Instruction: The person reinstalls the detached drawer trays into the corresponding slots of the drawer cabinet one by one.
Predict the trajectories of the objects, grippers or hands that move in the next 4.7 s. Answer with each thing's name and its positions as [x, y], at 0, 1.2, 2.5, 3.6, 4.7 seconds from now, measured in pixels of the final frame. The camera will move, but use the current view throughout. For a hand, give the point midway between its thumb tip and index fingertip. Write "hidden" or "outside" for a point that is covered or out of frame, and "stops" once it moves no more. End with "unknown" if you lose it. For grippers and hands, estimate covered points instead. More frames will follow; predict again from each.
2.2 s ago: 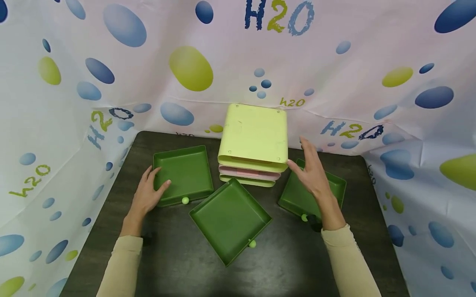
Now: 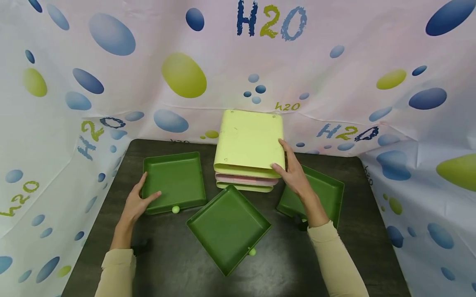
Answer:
green drawer tray with knob: [175, 182] [163, 184] [174, 209] [188, 221] [210, 228]
left hand: [150, 181] [136, 186] [143, 207] [155, 217] [181, 225]

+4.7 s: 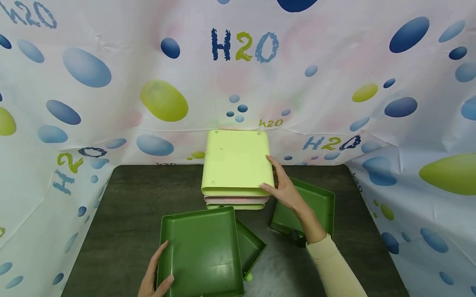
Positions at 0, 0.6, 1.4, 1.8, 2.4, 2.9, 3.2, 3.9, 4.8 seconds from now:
green drawer tray with knob: [201, 253] [219, 249] [236, 246] [239, 245] [241, 242] [238, 239] [238, 238] [238, 234] [238, 231]
left hand: [169, 254] [188, 247] [207, 244] [210, 242] [214, 237] [212, 234] [211, 233] [211, 229] [213, 227]

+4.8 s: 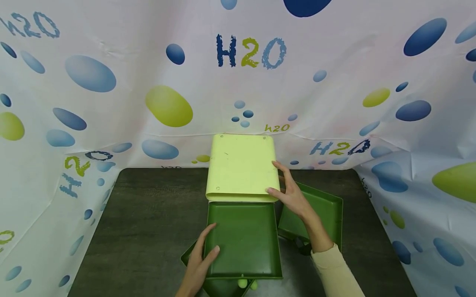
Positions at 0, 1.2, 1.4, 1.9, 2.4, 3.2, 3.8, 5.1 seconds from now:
green drawer tray with knob: [242, 238] [243, 227] [243, 227] [243, 225] [243, 225] [243, 220] stops
left hand: [217, 233] [218, 226] [218, 227] [217, 226] [216, 225] [217, 224] [213, 218] [215, 225]

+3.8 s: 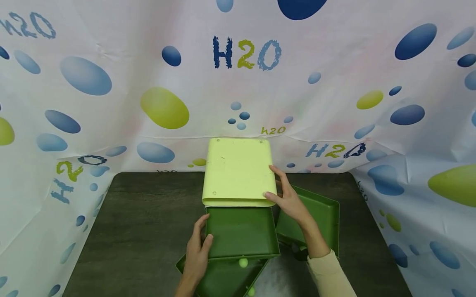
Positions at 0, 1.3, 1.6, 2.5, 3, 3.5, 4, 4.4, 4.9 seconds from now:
left hand: [210, 222] [211, 230] [212, 229] [213, 228] [213, 225] [215, 228] [215, 224] [214, 228] [212, 233]

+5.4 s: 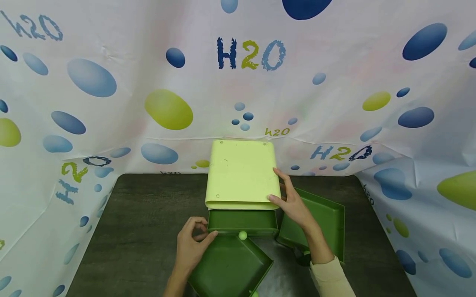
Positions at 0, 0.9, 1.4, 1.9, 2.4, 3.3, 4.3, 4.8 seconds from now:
left hand: [213, 229] [211, 228] [211, 225] [210, 223] [211, 221] [212, 221] [201, 234] [196, 245]

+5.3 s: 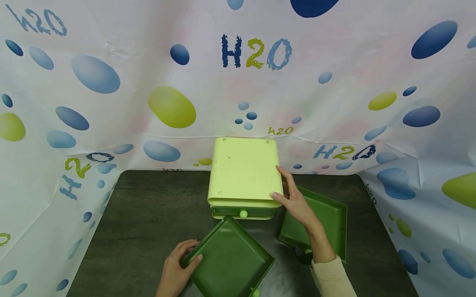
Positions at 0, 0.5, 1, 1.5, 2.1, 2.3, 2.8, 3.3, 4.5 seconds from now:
left hand: [201, 248] [201, 255] [202, 258] [204, 254] [203, 259] [203, 259] [202, 259] [202, 266] [206, 279]

